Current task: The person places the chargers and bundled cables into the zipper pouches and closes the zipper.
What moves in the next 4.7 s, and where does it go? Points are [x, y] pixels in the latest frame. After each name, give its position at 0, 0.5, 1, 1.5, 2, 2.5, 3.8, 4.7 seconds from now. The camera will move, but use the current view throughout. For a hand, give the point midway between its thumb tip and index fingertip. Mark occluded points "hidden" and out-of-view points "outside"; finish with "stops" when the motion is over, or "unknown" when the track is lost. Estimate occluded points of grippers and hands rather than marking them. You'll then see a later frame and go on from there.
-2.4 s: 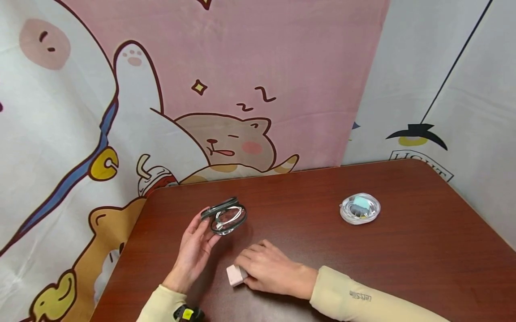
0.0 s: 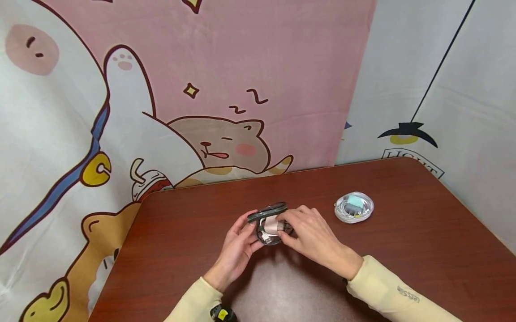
pale pink wall charger: [273, 225] [273, 225] [277, 230] [283, 236] stops
clear zipper pouch with black trim: [270, 225] [269, 225] [276, 229] [281, 236] [284, 238] stops
left hand: [262, 217] [259, 218] [263, 218] [272, 227] [278, 239] [279, 243] [283, 243] [282, 239]
right hand: [284, 228] [283, 229] [298, 214] [304, 229] [307, 233] [308, 235] [302, 234] [302, 236]

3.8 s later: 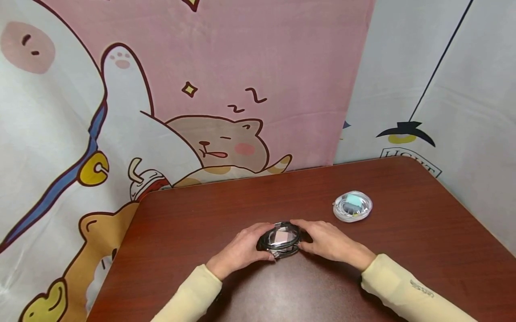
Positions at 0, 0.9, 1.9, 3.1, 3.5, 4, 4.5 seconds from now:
left hand: [282, 242] [281, 238] [271, 238] [283, 237] [284, 241] [288, 234] [289, 242]

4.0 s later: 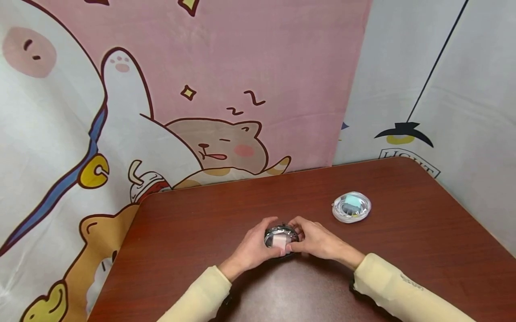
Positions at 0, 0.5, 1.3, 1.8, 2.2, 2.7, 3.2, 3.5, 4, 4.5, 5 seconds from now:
pale pink wall charger: [280, 241] [278, 241] [278, 240] [277, 242] [277, 242] [277, 241] [276, 242] [274, 241] [273, 240] [272, 239] [269, 238]
clear zipper pouch with black trim: [281, 241] [278, 242] [278, 238] [277, 240] [277, 240] [277, 240] [276, 240] [273, 240] [272, 239] stops
right hand: [294, 239] [291, 239] [287, 220] [284, 227] [289, 228] [292, 224] [296, 226] [299, 227] stops

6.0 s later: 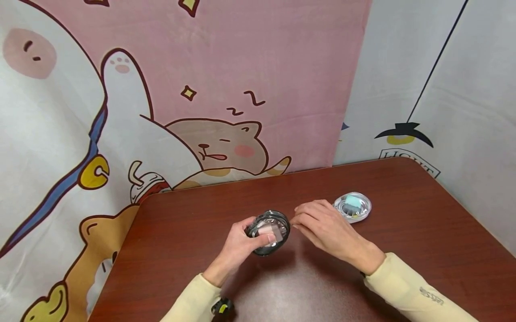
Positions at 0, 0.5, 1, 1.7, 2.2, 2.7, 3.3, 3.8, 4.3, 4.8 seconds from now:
left hand: [278, 232] [275, 229] [277, 223] [281, 225] [277, 222] [275, 222] [273, 222] [271, 220] [277, 225] [279, 227]
right hand: [298, 227] [296, 226] [297, 225] [297, 214] [296, 216] [297, 218] [297, 222] [296, 228] [297, 223] [296, 222]

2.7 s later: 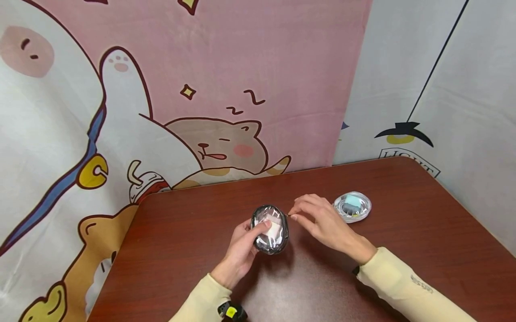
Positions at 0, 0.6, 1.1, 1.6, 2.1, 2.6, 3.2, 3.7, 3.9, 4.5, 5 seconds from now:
right hand: [298, 217] [297, 221] [296, 228] [297, 223] stops

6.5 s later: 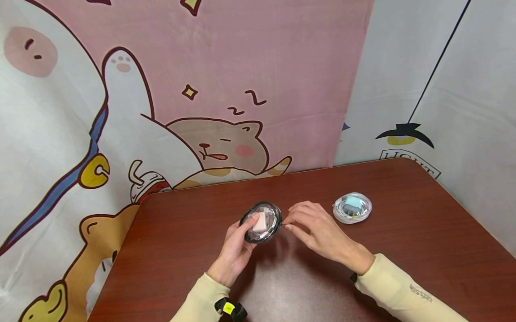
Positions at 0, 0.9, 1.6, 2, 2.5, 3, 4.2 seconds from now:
pale pink wall charger: [260, 222] [263, 223] [267, 228] [273, 233] [276, 227] [280, 214] [276, 221]
clear zipper pouch with black trim: [260, 223] [264, 225] [267, 229] [272, 233] [276, 228] [280, 216] [274, 223]
left hand: [263, 215] [266, 216] [270, 220] [275, 224] [274, 220] [274, 221] [280, 207]
right hand: [291, 228] [291, 228] [297, 220] [292, 221] [297, 220] [303, 215] [334, 203]

